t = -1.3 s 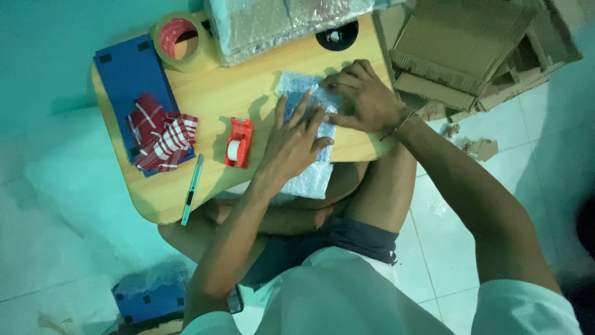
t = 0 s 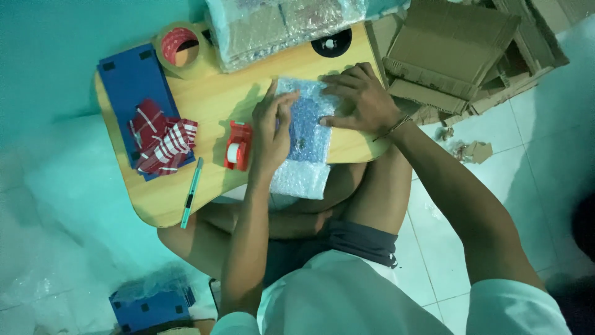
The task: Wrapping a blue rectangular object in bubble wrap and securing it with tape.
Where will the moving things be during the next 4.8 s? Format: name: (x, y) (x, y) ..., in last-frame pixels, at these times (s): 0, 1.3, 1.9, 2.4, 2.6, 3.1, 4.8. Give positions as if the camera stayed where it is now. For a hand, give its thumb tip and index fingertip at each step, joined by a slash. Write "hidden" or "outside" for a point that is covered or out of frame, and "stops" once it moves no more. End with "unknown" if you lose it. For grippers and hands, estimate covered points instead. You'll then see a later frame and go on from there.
blue rectangular object in bubble wrap: (303, 138) (281, 130) (330, 122) stops
left hand: (290, 105)/(296, 95) (312, 169)/(271, 144) (334, 153)/(310, 138) (427, 41)/(428, 35) (449, 25)/(443, 26) (411, 90)/(413, 68) (335, 236)/(333, 240)
right hand: (324, 125)/(323, 92) (324, 105)/(331, 77) (332, 105)/(343, 60) (420, 50)/(423, 36) (481, 61)/(495, 63) (464, 79)/(473, 86) unknown

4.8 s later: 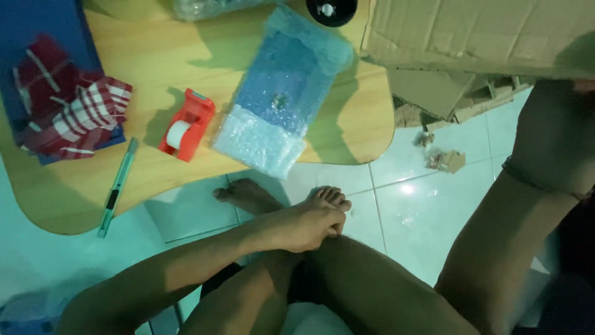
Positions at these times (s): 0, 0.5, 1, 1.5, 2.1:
blue rectangular object in bubble wrap: (282, 93) (282, 93) (282, 93) (282, 93) (319, 110)
flat brown cardboard sheet: hidden hidden hidden (398, 37) (435, 27)
left hand: (338, 230)/(336, 235) (284, 185)/(283, 187) (270, 168)/(274, 156) (310, 206)/(303, 203) (355, 160)/(296, 85)

